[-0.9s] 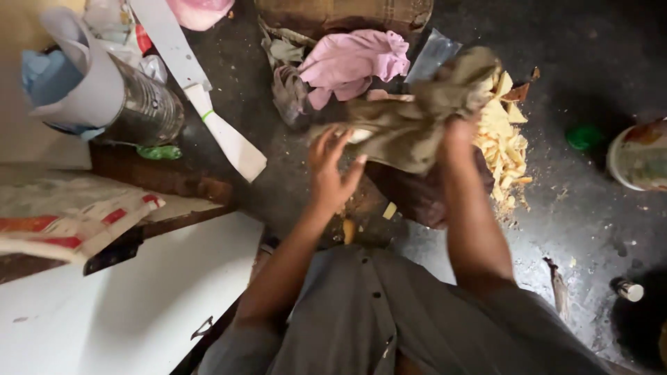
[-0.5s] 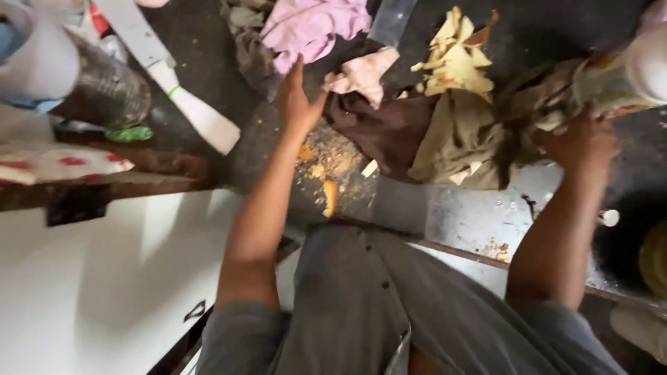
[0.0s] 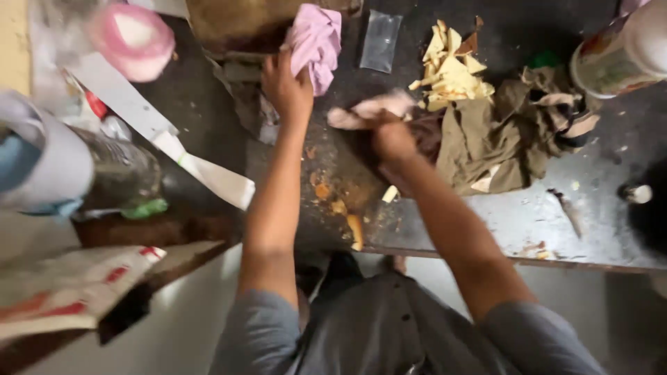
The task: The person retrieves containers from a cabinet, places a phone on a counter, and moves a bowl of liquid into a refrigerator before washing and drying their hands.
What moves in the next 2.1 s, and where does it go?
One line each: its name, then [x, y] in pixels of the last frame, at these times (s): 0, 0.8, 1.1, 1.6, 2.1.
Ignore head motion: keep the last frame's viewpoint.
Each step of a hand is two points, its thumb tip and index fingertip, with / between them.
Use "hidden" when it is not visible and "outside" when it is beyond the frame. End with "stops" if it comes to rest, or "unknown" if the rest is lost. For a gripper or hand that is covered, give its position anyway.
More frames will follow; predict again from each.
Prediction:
pink cloth: [315, 44] [484, 172] [522, 198] [542, 200] [519, 192]
dark brown cloth: [419, 138] [378, 134] [378, 134] [378, 134] hidden
small peach rag: [371, 110] [409, 114] stops
left hand: [305, 63]/[286, 41] [428, 168]/[433, 179] [474, 184]/[492, 167] [519, 158]/[518, 149] [515, 159]/[523, 154]
right hand: [372, 124]/[364, 102] [546, 127]/[543, 130] [568, 164]/[580, 116] [511, 153]/[497, 125] [510, 198]/[538, 164]

